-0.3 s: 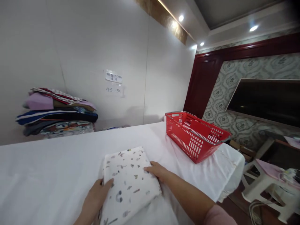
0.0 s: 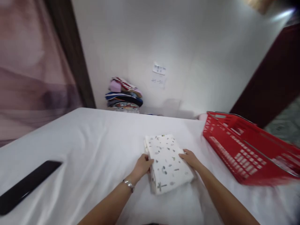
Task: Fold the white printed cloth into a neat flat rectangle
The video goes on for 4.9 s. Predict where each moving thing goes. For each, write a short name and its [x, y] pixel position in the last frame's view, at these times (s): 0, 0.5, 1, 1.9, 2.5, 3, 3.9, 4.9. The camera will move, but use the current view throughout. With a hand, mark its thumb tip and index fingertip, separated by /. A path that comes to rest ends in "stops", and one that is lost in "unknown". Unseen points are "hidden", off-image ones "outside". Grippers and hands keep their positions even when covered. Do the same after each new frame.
white printed cloth: [167, 161] [170, 164] [169, 163] [164, 159] [164, 153] stops
left hand: [154, 160]/[151, 159] [156, 156]/[149, 149] unknown
right hand: [181, 154]/[181, 150] [178, 151]/[183, 145] [165, 142]/[165, 136] [180, 159]/[185, 151] [159, 151]/[157, 150] [148, 159]/[148, 162] stops

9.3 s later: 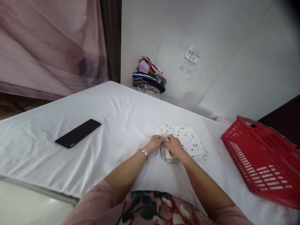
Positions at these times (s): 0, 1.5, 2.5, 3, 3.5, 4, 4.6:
white printed cloth: [183, 141] [185, 143] [176, 143] stops
left hand: [164, 140]/[162, 143] [167, 134]/[168, 129] [164, 132]/[163, 126] [165, 132]/[164, 126] [165, 139]/[159, 129] [159, 135]/[159, 128] [162, 143]/[163, 137]
right hand: [168, 143]/[167, 140] [165, 156]/[162, 145] [185, 135]/[186, 130] [192, 138]/[193, 133] [197, 147]/[199, 144] [194, 157]/[197, 148] [179, 165]/[178, 152]

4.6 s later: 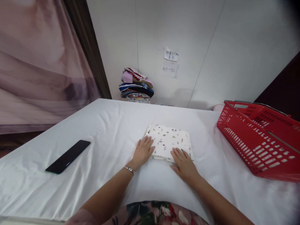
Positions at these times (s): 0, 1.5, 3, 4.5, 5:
left hand: [153, 147]/[154, 141] [154, 155]/[157, 152] [152, 155]/[155, 149] [152, 152]/[154, 148] [151, 152]/[155, 147]
right hand: [174, 165]/[171, 152] [177, 161]/[174, 155] [175, 161]/[173, 154] [177, 160]/[173, 154] [181, 160]/[176, 152]

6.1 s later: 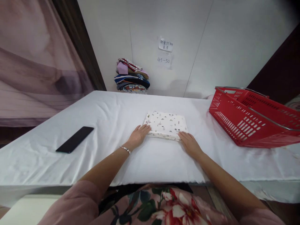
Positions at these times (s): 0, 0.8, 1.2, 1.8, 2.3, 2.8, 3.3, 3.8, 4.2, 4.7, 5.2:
left hand: [142, 134]/[151, 129] [155, 134]/[155, 128] [153, 133]/[154, 129] [149, 124]/[150, 121] stops
right hand: [183, 141]/[177, 134] [170, 137]/[166, 130] [157, 143]/[155, 133] [177, 134]/[177, 127] [174, 127]/[176, 122] [156, 120]/[159, 116] [145, 119]/[146, 114] [154, 134]/[154, 127] [177, 138]/[177, 131] [175, 117]/[179, 112] [174, 120]/[177, 117]

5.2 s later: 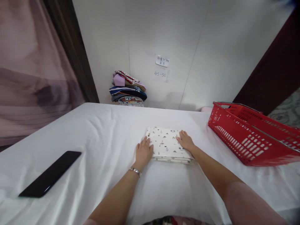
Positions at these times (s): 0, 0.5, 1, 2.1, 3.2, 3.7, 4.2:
white printed cloth: [168, 144] [168, 144] [168, 144] [168, 144] [176, 145] stops
left hand: [151, 145]/[149, 139] [151, 146]/[149, 138] [151, 146]/[149, 139] [149, 144]/[144, 139] [157, 148]/[154, 144] stops
right hand: [177, 137]/[179, 132] [150, 134]/[151, 129] [152, 139]/[151, 134] [189, 153]/[192, 146] [165, 170]/[160, 158] [164, 165]/[160, 159] [164, 163]/[159, 160]

